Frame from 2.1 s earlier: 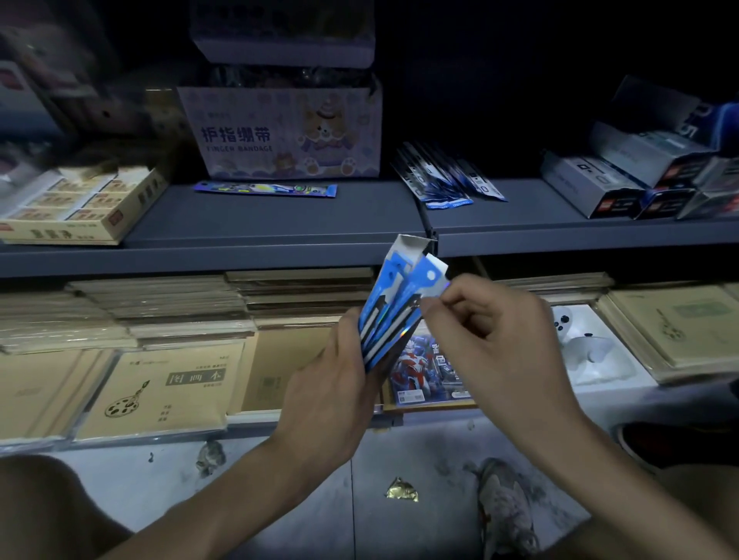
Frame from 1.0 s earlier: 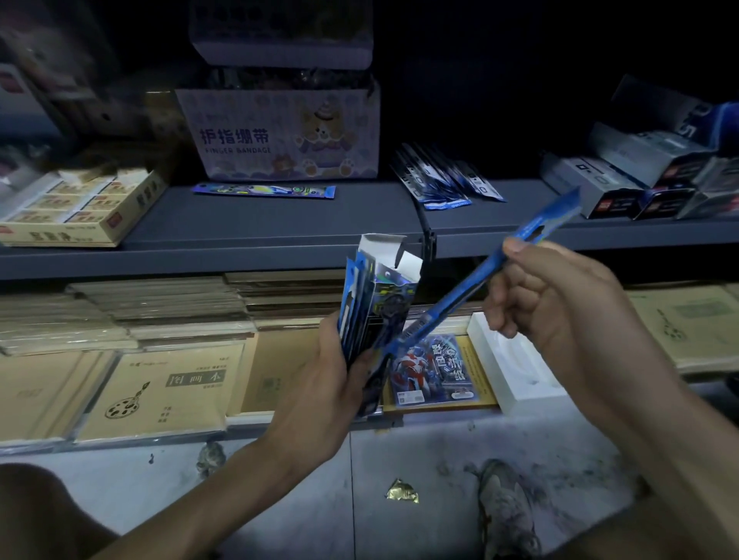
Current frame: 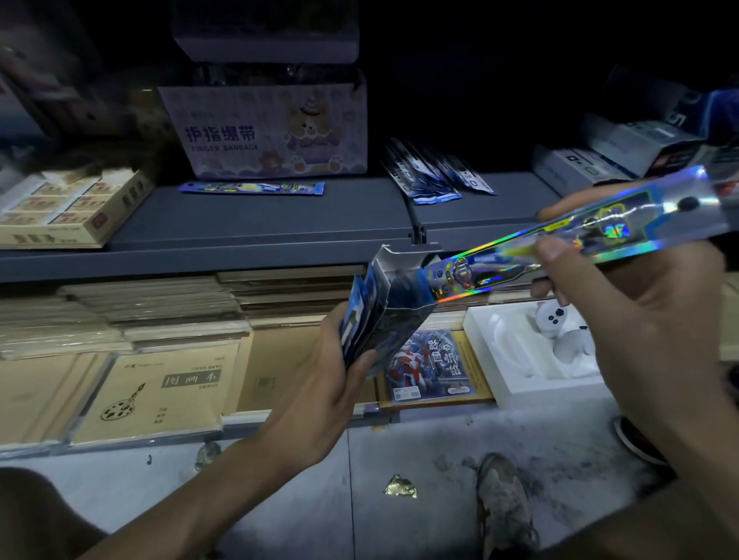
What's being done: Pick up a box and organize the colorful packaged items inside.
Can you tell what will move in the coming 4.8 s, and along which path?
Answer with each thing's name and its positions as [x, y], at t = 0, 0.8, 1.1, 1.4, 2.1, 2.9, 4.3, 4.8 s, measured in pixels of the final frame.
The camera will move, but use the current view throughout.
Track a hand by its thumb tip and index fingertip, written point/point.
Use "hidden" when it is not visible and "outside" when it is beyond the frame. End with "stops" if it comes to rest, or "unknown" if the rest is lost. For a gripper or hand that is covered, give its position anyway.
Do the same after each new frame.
small open dark blue carton: [395, 318] [413, 325] [408, 321] [407, 320] [403, 317] [406, 322] [382, 300] [377, 297]
bunch of blue pen packets: [359, 314] [381, 327] [379, 320] [379, 318] [374, 318] [383, 320] [363, 307] [362, 294]
blue holographic pen packet: [572, 239] [471, 281] [457, 277] [455, 272] [432, 283] hidden hidden hidden
left hand: [375, 350]/[368, 303] [388, 361]/[383, 314] [382, 357]/[373, 309] [383, 352]/[378, 308] [382, 354]/[375, 311] [387, 359]/[379, 312] [367, 355]/[349, 312] [358, 349]/[342, 310]
right hand: [542, 232]/[548, 228] [448, 290]/[472, 297] [451, 279]/[457, 311] [444, 272]/[462, 321] [447, 308]/[451, 345] [429, 333]/[421, 344] [376, 295]/[405, 317] [439, 268]/[432, 273]

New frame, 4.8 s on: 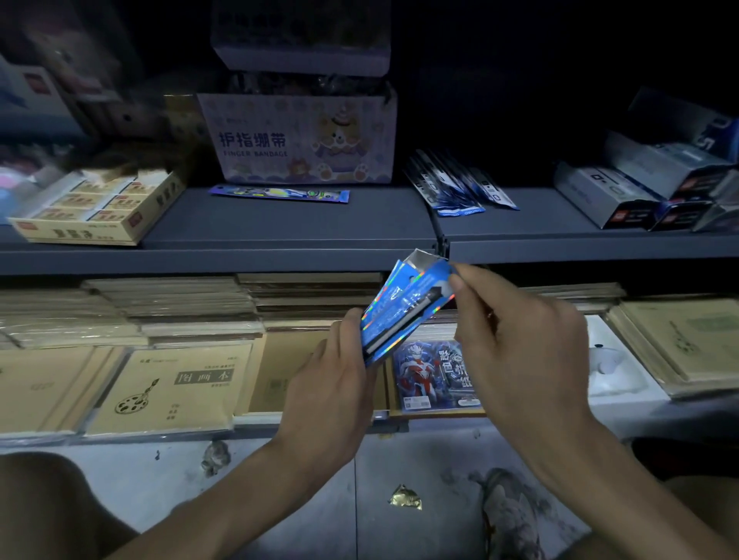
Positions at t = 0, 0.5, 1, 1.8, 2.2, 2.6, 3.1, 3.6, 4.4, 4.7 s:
small open dark blue carton: [398, 306] [391, 300] [398, 282] [367, 312] [380, 311] [398, 319] [410, 325] [412, 330] [406, 326] [409, 325]
bunch of blue pen packets: [383, 303] [378, 290] [378, 288] [331, 295] [345, 304] [366, 316] [383, 321] [388, 327] [381, 323] [384, 322]
blue holographic pen packet: [406, 308] [410, 294] [434, 283] [496, 255] [560, 227] [535, 246] [475, 273] [468, 286] [444, 288] [449, 285]
left hand: [378, 356]/[364, 317] [377, 347]/[366, 309] [377, 342]/[365, 310] [353, 333]/[349, 301] [360, 342]/[359, 303] [376, 351]/[375, 308] [384, 357]/[385, 319] [382, 363]/[383, 326] [379, 356]/[378, 316] [379, 356]/[377, 315]
right hand: [467, 281]/[458, 285] [442, 275]/[437, 284] [460, 270]/[445, 303] [490, 257]/[491, 311] [543, 231]/[532, 262] [509, 257]/[506, 276] [460, 276]/[467, 310] [453, 279]/[465, 323] [434, 329]/[417, 341] [445, 313]/[451, 348]

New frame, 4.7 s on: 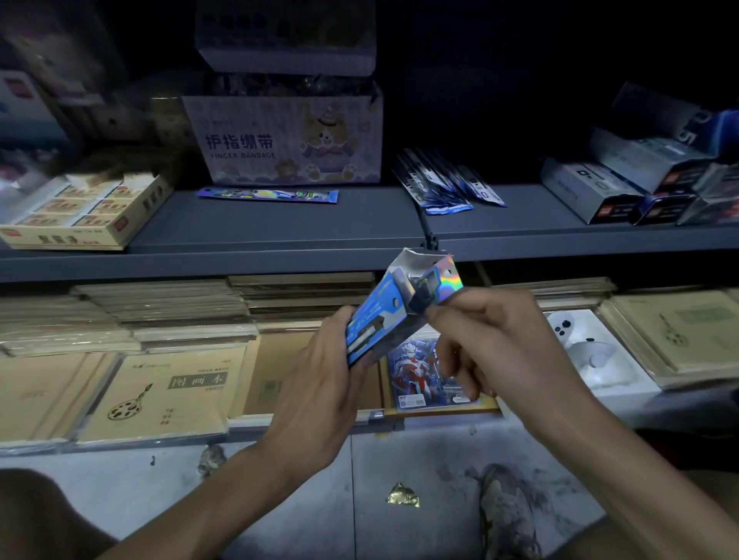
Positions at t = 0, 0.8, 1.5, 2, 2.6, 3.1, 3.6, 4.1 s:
small open dark blue carton: [398, 323] [427, 316] [411, 328] [392, 340] [377, 319] [390, 322] [394, 297] [381, 292]
bunch of blue pen packets: [374, 321] [410, 331] [385, 340] [360, 344] [347, 338] [364, 342] [376, 308] [366, 289]
blue holographic pen packet: [436, 283] [452, 300] hidden hidden hidden hidden hidden hidden
blue holographic pen packet: hidden hidden hidden hidden hidden hidden [390, 309] [403, 298]
left hand: [370, 355]/[367, 314] [401, 365]/[394, 322] [380, 371]/[383, 331] [369, 377]/[371, 337] [346, 363]/[346, 330] [355, 365]/[358, 338] [364, 355]/[356, 313] [357, 354]/[346, 310]
right hand: [433, 310]/[440, 345] [429, 346]/[440, 374] [427, 359]/[428, 379] [411, 308]/[411, 314] [397, 344]/[359, 343] [401, 362]/[405, 380] [371, 318]/[388, 339] [430, 278]/[429, 332]

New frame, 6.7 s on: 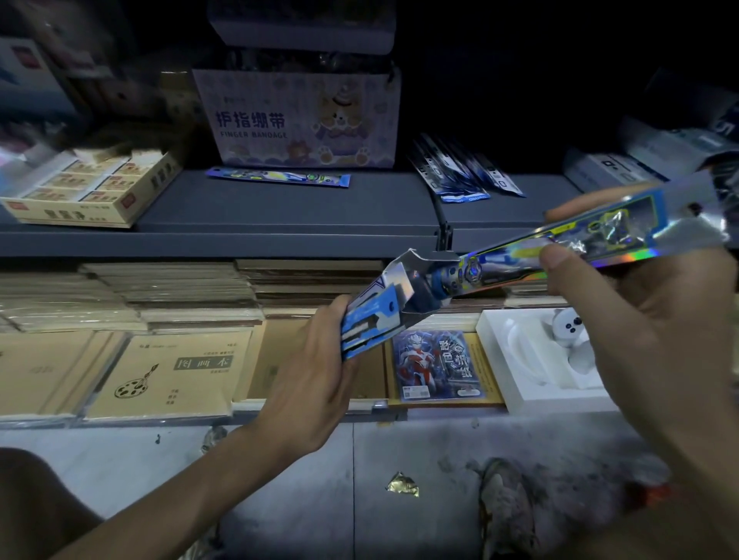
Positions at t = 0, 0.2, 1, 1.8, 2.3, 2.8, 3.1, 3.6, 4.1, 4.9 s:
small open dark blue carton: hidden [395, 296] [404, 309] [408, 292] [412, 287] [420, 285] [429, 294] [429, 295] [419, 300] [418, 293]
bunch of blue pen packets: hidden [375, 326] [386, 338] [382, 326] [386, 322] [399, 317] [409, 327] [407, 326] [392, 319] [391, 325]
blue holographic pen packet: hidden [554, 249] [564, 258] [515, 265] [473, 273] [477, 272] [464, 301] hidden hidden hidden

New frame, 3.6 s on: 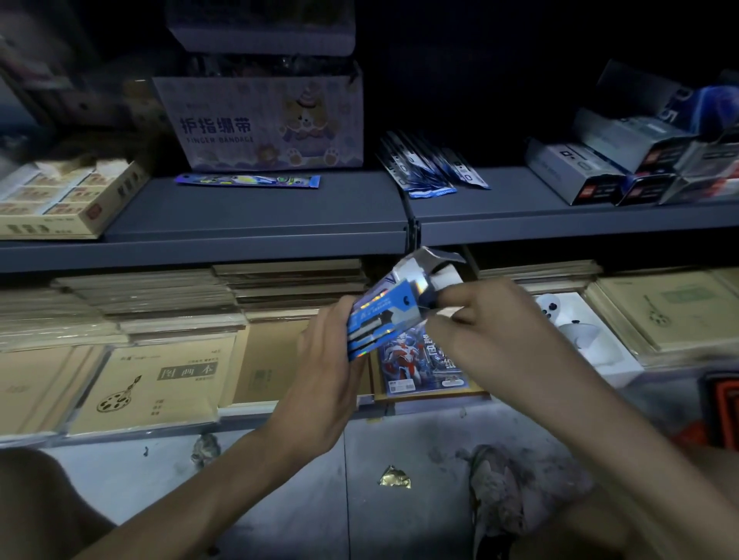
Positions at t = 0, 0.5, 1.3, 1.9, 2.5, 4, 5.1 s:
small open dark blue carton: [401, 289] [390, 294] [388, 287] [395, 286] [406, 279] [349, 342] [331, 317]
bunch of blue pen packets: [381, 320] [365, 314] [364, 320] [382, 319] [395, 310] [335, 319] [292, 300]
blue holographic pen packet: hidden hidden hidden hidden [400, 326] [356, 297] [486, 226]
left hand: [357, 351]/[364, 304] [364, 336]/[358, 294] [351, 342]/[355, 298] [363, 346]/[364, 295] [377, 344]/[373, 290] [366, 358]/[339, 338] [323, 340]/[321, 317]
right hand: [433, 323]/[420, 333] [411, 280]/[409, 283] [408, 322]/[414, 356] [414, 324]/[391, 332] [427, 326]/[411, 333] [345, 316]/[362, 290] [480, 204]/[475, 214]

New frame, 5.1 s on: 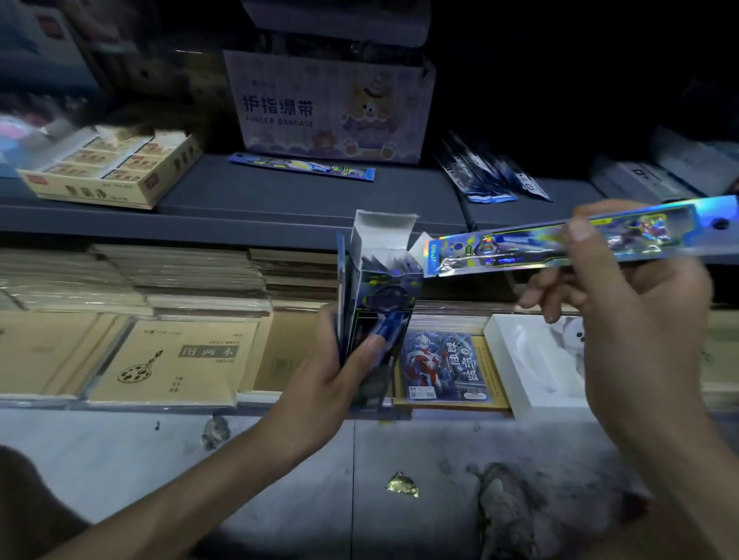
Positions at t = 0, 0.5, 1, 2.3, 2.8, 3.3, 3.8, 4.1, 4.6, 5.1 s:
small open dark blue carton: [381, 318] [380, 313] [396, 323] [422, 308] [419, 306] [415, 312] [424, 318] [426, 322] [419, 306] [419, 332]
bunch of blue pen packets: [342, 294] [343, 304] [366, 320] [393, 311] [389, 304] [387, 309] [396, 316] [399, 317] [394, 293] [418, 316]
blue holographic pen packet: [577, 241] [571, 265] [531, 269] [484, 276] [469, 283] [458, 293] hidden hidden hidden hidden
left hand: [372, 341]/[369, 316] [364, 350]/[355, 313] [373, 353]/[360, 319] [388, 342]/[372, 304] [383, 339]/[370, 304] [381, 340]/[368, 306] [387, 344]/[373, 312] [397, 352]/[387, 324] [396, 337]/[387, 310] [409, 351]/[394, 316]
right hand: [578, 217]/[564, 226] [519, 264]/[501, 276] [497, 268]/[497, 280] [465, 283]/[468, 303] [441, 295]/[460, 318] [431, 309]/[478, 355] [449, 338]/[507, 359] [441, 371]/[461, 377] [484, 307]/[460, 311] [446, 299]/[463, 292]

